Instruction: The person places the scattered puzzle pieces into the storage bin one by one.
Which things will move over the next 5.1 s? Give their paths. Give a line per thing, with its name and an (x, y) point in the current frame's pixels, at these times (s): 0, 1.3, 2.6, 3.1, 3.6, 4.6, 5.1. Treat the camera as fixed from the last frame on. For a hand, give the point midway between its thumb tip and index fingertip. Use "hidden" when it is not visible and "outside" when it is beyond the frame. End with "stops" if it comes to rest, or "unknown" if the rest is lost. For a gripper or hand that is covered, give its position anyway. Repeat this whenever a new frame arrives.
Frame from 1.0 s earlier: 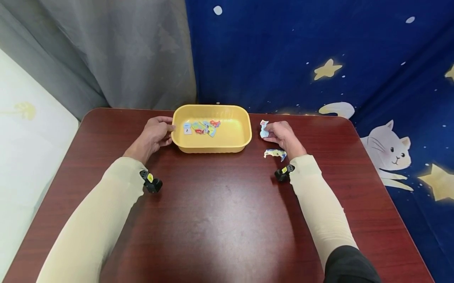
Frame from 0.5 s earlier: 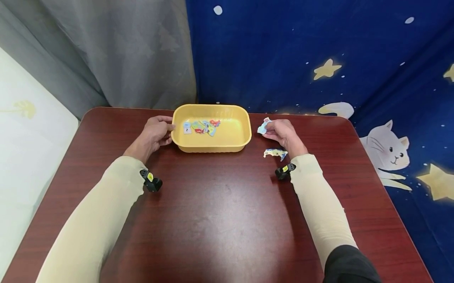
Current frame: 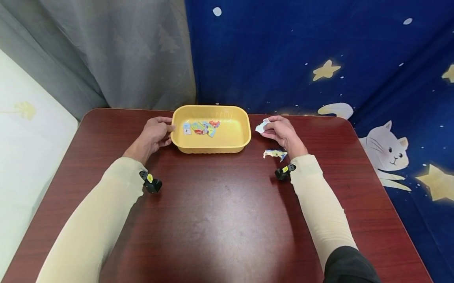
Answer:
light blue puzzle piece: (262, 127) (244, 118) (224, 120) (221, 122) (220, 126) stops
right hand: (261, 123) (245, 113) (226, 114) (222, 116) (223, 121) stops

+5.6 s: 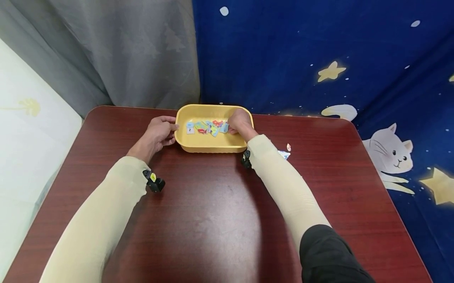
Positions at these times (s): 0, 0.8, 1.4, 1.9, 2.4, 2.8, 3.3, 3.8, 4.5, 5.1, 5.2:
right hand: (227, 124) (233, 113) (245, 112) (259, 119) (270, 129) (275, 140) (283, 150) (283, 153) stops

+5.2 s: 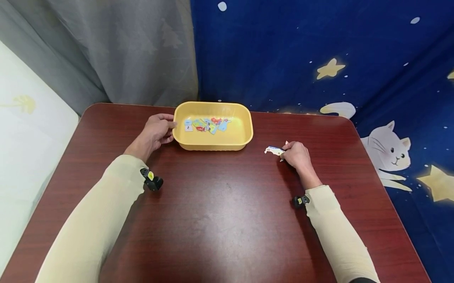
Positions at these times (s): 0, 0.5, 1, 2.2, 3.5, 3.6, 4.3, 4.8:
long yellow and blue puzzle piece: (276, 151) (275, 149) (276, 143) (266, 117) (233, 118) (230, 120) (214, 126) (206, 130)
right hand: (279, 153) (279, 152) (278, 142) (272, 115) (239, 115) (236, 116) (220, 121) (211, 124)

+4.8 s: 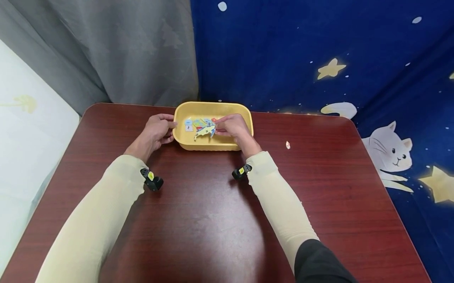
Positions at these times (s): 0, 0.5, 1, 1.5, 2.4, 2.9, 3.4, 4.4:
long yellow and blue puzzle piece: (206, 130) (200, 133) (197, 134) stops
right hand: (211, 124) (204, 127) (203, 131) (204, 133) (207, 126) (221, 115) (240, 110) (276, 121)

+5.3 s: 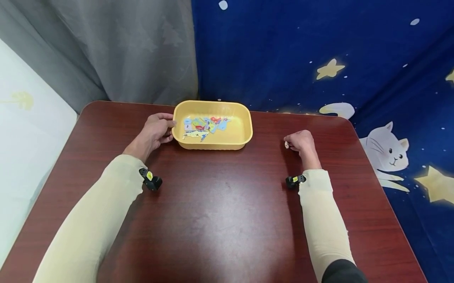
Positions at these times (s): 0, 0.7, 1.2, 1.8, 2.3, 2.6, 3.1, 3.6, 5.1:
tiny white and orange puzzle piece: (287, 145) (286, 145) (285, 145) (284, 139) (276, 124) (262, 120) (246, 121) (233, 124) (211, 136)
right hand: (282, 140) (287, 146) (284, 145) (281, 135) (273, 121) (259, 117) (242, 118) (229, 121) (209, 133)

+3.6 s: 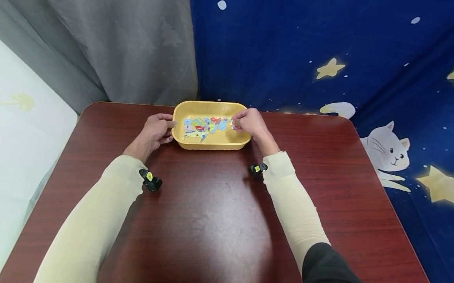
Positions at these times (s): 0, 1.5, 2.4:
tiny white and orange puzzle piece: (233, 124) (211, 136) hidden
right hand: (229, 121) (209, 134) (209, 132)

